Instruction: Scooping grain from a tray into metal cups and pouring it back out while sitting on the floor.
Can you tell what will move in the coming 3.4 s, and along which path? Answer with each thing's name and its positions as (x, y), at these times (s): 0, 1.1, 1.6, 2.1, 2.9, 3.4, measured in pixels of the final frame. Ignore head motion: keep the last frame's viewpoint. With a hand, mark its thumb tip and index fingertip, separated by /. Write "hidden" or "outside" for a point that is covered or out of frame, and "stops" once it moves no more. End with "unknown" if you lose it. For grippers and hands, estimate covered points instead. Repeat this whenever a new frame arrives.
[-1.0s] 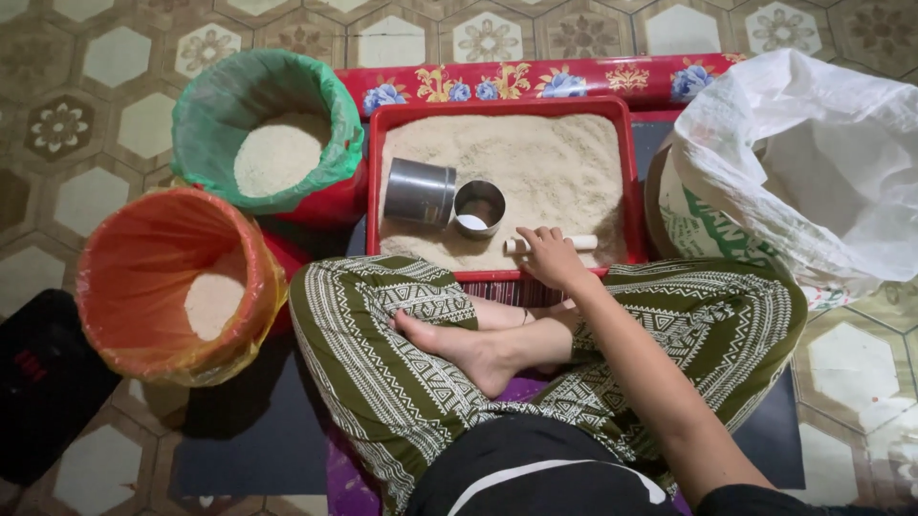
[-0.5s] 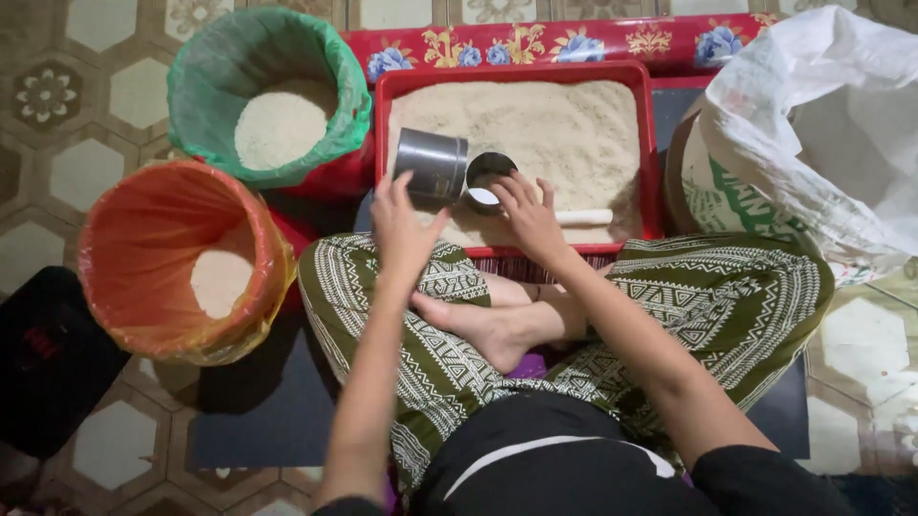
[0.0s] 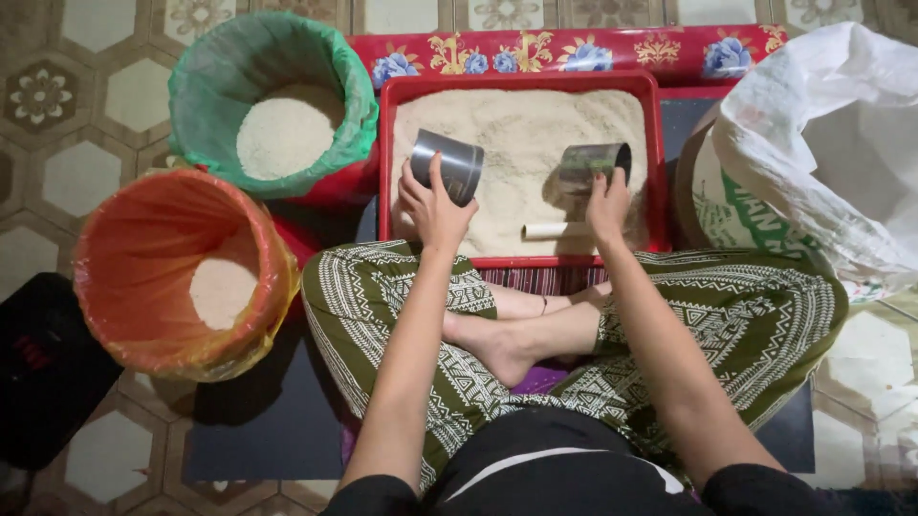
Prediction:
large metal cup: (446, 165) (484, 148) (494, 152) (449, 164) (444, 181) (444, 181)
small metal cup: (595, 166) (537, 185) (537, 185) (537, 185) (537, 185) (515, 176)
white plastic tube: (564, 231) hidden (564, 231) (563, 186) (547, 223) (558, 210)
left hand: (472, 202)/(437, 154) (519, 196)/(466, 165) (517, 204)/(481, 171) (489, 192)/(446, 159) (515, 202)/(502, 181) (515, 205)/(506, 201)
right hand: (599, 175)/(612, 165) (573, 221)/(571, 201) (571, 244)/(573, 222) (568, 202)/(573, 186) (546, 240)/(536, 223) (561, 228)/(560, 215)

